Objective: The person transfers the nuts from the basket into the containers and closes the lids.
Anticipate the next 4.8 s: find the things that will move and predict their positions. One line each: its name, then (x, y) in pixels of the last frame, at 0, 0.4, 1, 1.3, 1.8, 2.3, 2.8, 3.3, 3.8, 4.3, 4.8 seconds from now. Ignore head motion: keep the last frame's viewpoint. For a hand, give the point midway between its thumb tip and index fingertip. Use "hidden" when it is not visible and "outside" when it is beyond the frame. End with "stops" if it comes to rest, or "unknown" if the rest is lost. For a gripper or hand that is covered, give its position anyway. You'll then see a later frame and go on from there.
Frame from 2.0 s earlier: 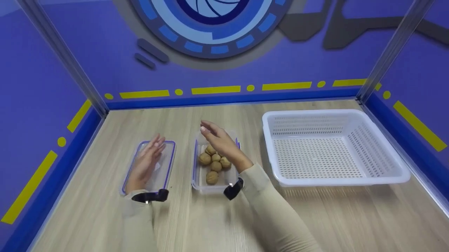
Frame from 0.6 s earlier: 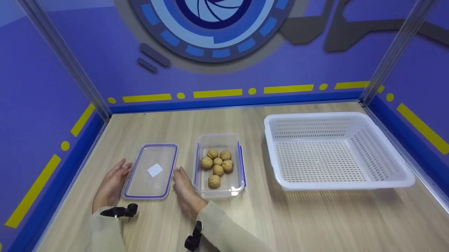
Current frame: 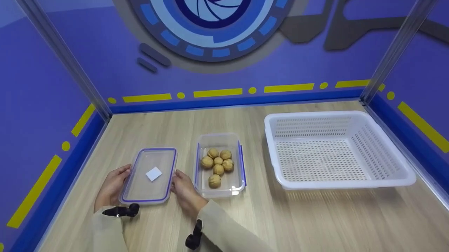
clear plastic lid with blue rim: (150, 175) (148, 175) (148, 168) (153, 161) (169, 152) (190, 148) (209, 150) (216, 149) (218, 149) (217, 145) (217, 138)
left hand: (134, 170) (134, 167) (134, 160) (138, 157) (153, 150) (173, 150) (190, 149) (196, 146) (197, 149) (195, 143) (195, 138)
right hand: (177, 176) (172, 175) (176, 167) (180, 159) (196, 149) (216, 144) (234, 145) (241, 146) (243, 145) (243, 144) (245, 140)

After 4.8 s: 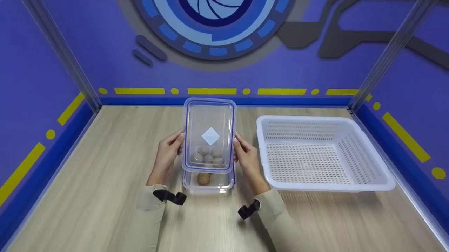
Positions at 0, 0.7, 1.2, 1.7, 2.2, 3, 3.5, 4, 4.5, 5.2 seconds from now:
clear plastic lid with blue rim: (209, 136) (212, 129) (211, 131) (208, 137) (209, 142) (209, 146) (209, 148) (208, 151) (208, 154) (209, 157)
left hand: (187, 134) (187, 129) (186, 131) (187, 129) (188, 134) (189, 138) (190, 141) (189, 144) (190, 148) (189, 151)
right hand: (237, 139) (239, 139) (237, 143) (238, 142) (239, 142) (236, 140) (235, 143) (234, 145) (234, 148) (234, 150)

